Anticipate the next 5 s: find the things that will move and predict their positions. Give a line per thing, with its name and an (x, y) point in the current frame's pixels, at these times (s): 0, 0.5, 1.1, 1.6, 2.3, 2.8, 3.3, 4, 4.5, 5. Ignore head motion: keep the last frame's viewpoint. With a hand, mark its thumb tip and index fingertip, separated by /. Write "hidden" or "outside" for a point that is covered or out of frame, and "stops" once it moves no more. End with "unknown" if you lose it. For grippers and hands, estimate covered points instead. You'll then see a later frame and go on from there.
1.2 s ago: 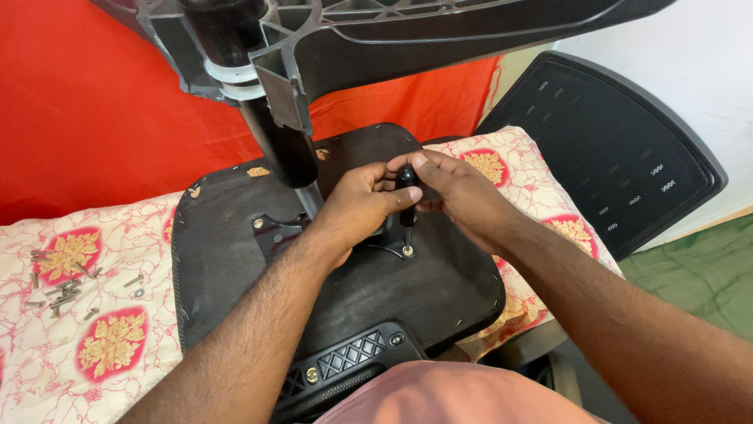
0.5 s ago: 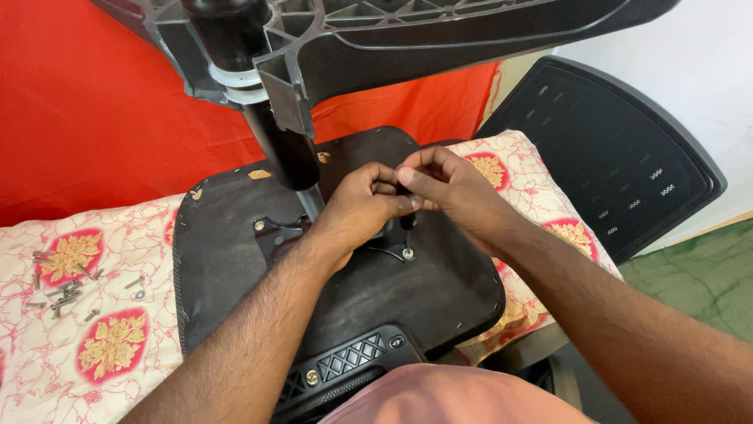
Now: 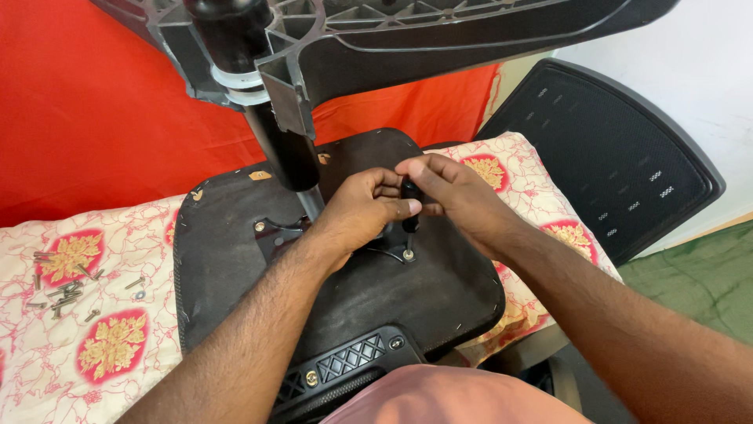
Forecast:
left hand: (416, 206)/(411, 191) (416, 206)/(409, 192) (417, 205)/(407, 191) (417, 206)/(407, 191) (417, 204)/(406, 187) (412, 203)/(408, 186) (412, 199)/(409, 186) (416, 198)/(403, 182) (415, 198)/(400, 181) (414, 196)/(400, 177)
right hand: (415, 169)/(400, 177) (418, 168)/(401, 181) (414, 168)/(400, 177) (412, 169)/(395, 181) (401, 179)/(397, 177) (403, 176)/(397, 174) (407, 174)/(398, 166) (405, 178)/(401, 163) (406, 178)/(400, 165) (409, 173)/(401, 169)

